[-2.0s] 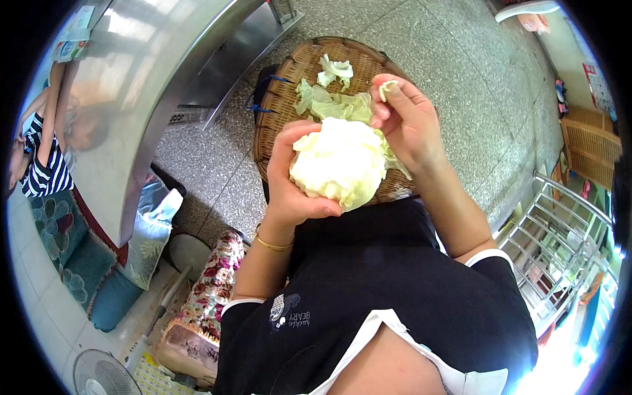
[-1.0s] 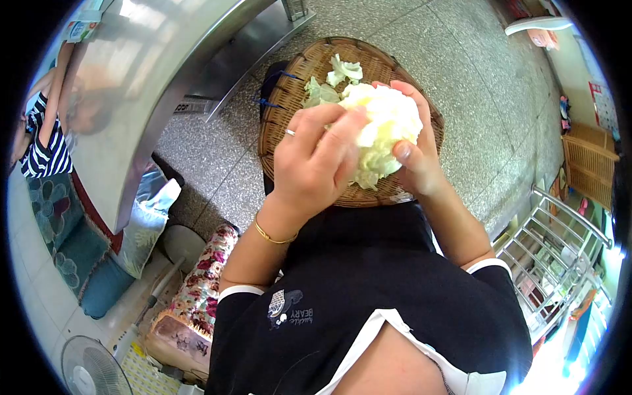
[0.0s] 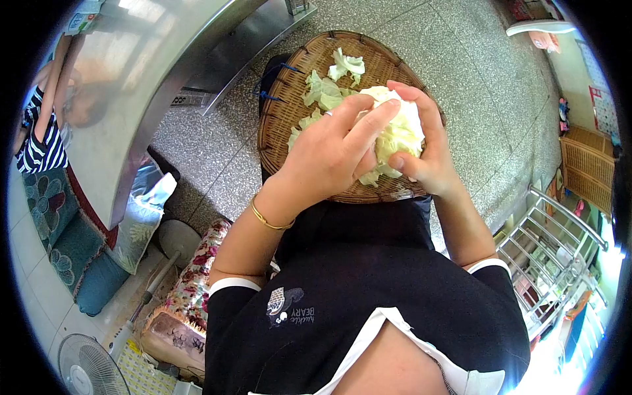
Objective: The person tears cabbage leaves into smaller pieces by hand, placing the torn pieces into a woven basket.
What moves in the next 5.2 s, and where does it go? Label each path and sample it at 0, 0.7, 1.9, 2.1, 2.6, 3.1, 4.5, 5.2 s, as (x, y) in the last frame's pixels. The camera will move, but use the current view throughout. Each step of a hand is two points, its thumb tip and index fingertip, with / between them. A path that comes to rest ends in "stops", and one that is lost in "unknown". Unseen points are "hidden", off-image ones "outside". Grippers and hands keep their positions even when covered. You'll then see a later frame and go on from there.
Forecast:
pale green cabbage head: (395, 125) (399, 131) (410, 149) (405, 143) (385, 130) (393, 137) (404, 150) (416, 177)
torn cabbage leaf with white rib: hidden hidden hidden hidden hidden hidden (333, 85) (325, 125)
left hand: (372, 145)/(393, 105) (391, 145)/(394, 121) (345, 159)/(357, 149) (339, 156)/(345, 135) (371, 147)/(366, 104) (354, 155)/(365, 118) (336, 99)/(352, 100) (309, 123)/(304, 120)
right hand: (390, 165)/(398, 89) (387, 176)/(401, 104) (420, 202)/(415, 97) (410, 197)/(412, 98) (406, 173)/(438, 73) (410, 122)/(393, 92) (407, 173)/(393, 107) (421, 210)/(395, 150)

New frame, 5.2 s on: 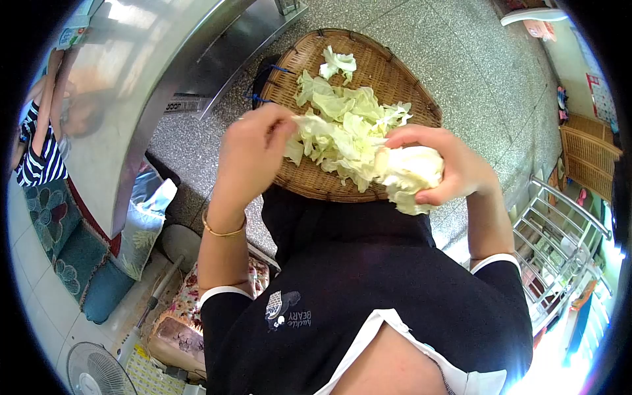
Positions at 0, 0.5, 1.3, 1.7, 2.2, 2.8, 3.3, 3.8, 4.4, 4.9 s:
pale green cabbage head: (411, 175) (373, 188) (395, 177) (404, 160) (396, 158) (381, 138) (382, 133) (385, 133) (376, 177) (407, 188)
torn cabbage leaf with white rib: (314, 126) (365, 135) (334, 86) (323, 54) (319, 65) (319, 65) hidden hidden hidden hidden
thin torn cabbage strip: hidden hidden hidden hidden hidden hidden hidden (307, 91) (343, 113) (369, 155)
left hand: (300, 125)/(294, 122) (348, 139)/(347, 133) (324, 91)/(313, 90) (322, 61)/(308, 54) (385, 165)/(390, 103) (359, 154)/(352, 109) (348, 114)/(340, 88) (318, 89)/(323, 77) (338, 120)/(338, 114) (330, 157)/(344, 126)
right hand: (417, 208)/(388, 147) (382, 215)/(348, 170) (406, 209)/(373, 156) (428, 176)/(385, 117) (439, 139)/(379, 100) (392, 158)/(373, 96) (388, 165)/(383, 97) (384, 164)/(396, 93) (393, 163)/(347, 139) (438, 155)/(373, 154)

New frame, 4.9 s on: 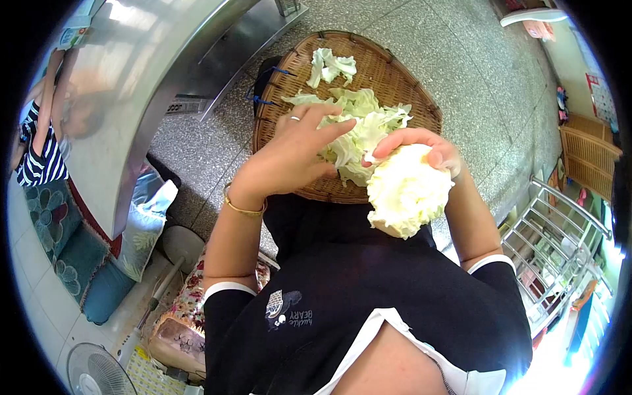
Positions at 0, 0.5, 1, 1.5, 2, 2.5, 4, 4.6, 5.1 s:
pale green cabbage head: (408, 190) (397, 181) (407, 132) (387, 137) (387, 140) (402, 131) (393, 120) (386, 103) (389, 105)
thin torn cabbage strip: (370, 157) (321, 53) (331, 38) stops
left hand: (332, 159)/(345, 128) (325, 56)/(320, 50) (371, 108)/(350, 66) (378, 132)/(367, 111) (341, 91)/(341, 98) (348, 136)/(352, 97) (386, 158)/(386, 108) (386, 141)/(374, 130) (363, 124)/(359, 105)
right hand: (439, 156)/(374, 156) (427, 148)/(369, 146) (441, 103)/(397, 97) (417, 153)/(383, 102) (387, 180)/(385, 103) (416, 160)/(418, 87) (419, 139)/(399, 74) (389, 107)/(400, 85) (412, 94)/(395, 79)

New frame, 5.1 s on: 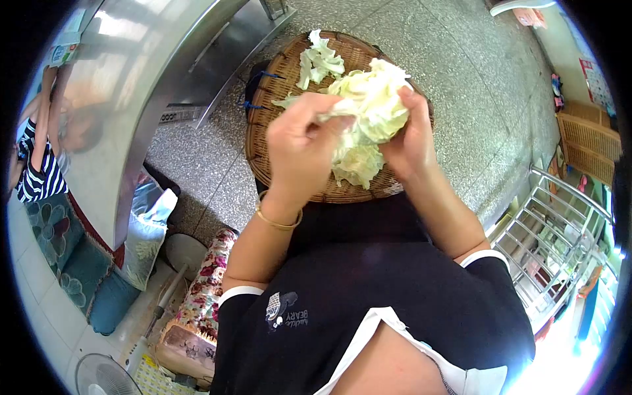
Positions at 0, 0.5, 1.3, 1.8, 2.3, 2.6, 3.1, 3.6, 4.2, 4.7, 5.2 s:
pale green cabbage head: (377, 101) (374, 108) (381, 115) (377, 110) (371, 111) (371, 115) (360, 109) (372, 100) (383, 98) (385, 96) (390, 94)
left hand: (350, 122)/(345, 103) (367, 118)/(325, 65) (312, 136)/(312, 129) (367, 133)/(366, 108) (373, 137)/(361, 118) (371, 134)/(362, 128) (372, 131)/(349, 141) (317, 135)/(315, 150) (357, 121)/(333, 87) (363, 132)/(344, 122) (366, 143)/(347, 154)
right hand: (399, 88)/(382, 75) (409, 97)/(374, 76) (377, 139)/(390, 80) (373, 124)/(387, 88) (375, 112)/(374, 87) (376, 109)/(368, 93) (373, 100)/(369, 82) (421, 84)/(390, 70) (400, 95)/(400, 68) (396, 99)/(413, 70) (366, 112)/(426, 83)

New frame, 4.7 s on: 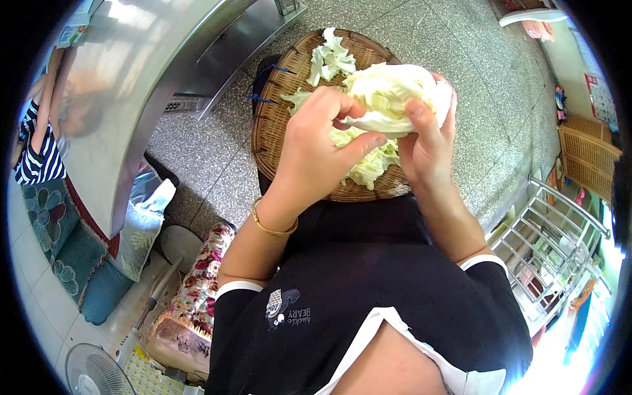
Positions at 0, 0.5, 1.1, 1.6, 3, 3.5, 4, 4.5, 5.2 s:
pale green cabbage head: (398, 98) (405, 95) (373, 91) (371, 94) (367, 100) (423, 69) (392, 142) (410, 137) (406, 146)
pale torn cabbage leaf piece: hidden hidden hidden hidden hidden (321, 126) (338, 126) (349, 107) (355, 133)
left hand: (376, 132)/(358, 120) (377, 143)/(358, 153) (387, 129)/(336, 61) (376, 135)/(365, 93) (350, 146)/(346, 131) (337, 132)/(324, 118) (337, 114)/(340, 112) (309, 88)/(324, 81) (348, 138)/(340, 165)
right hand: (410, 102)/(427, 75) (379, 112)/(440, 87) (463, 124)/(400, 80) (384, 105)/(378, 68) (380, 97)/(379, 78) (482, 66)/(412, 41) (448, 139)/(366, 103) (473, 139)/(380, 97) (467, 134)/(373, 111)

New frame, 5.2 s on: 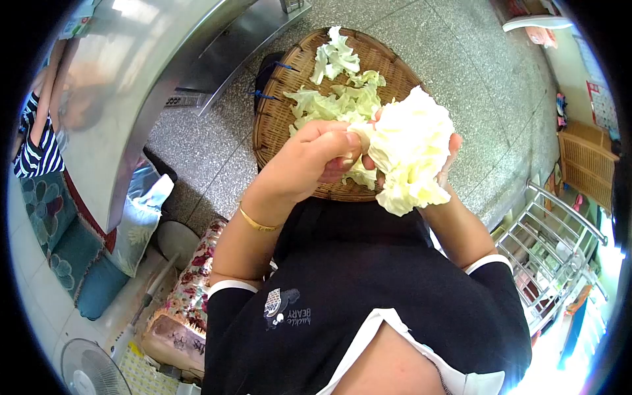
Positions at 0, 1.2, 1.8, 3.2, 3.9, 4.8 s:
pale green cabbage head: (411, 148) (402, 95) (394, 91) (377, 123) (381, 115) (389, 124)
left hand: (354, 137)/(344, 165) (396, 144)/(375, 116) (377, 127)/(376, 115) (360, 132)/(350, 94) (357, 114)/(349, 104) (371, 132)/(378, 92)
right hand: (472, 138)/(378, 111) (445, 82)/(388, 64) (428, 79)/(396, 69) (406, 103)/(384, 82) (368, 155)/(398, 77) (370, 151)/(388, 90)

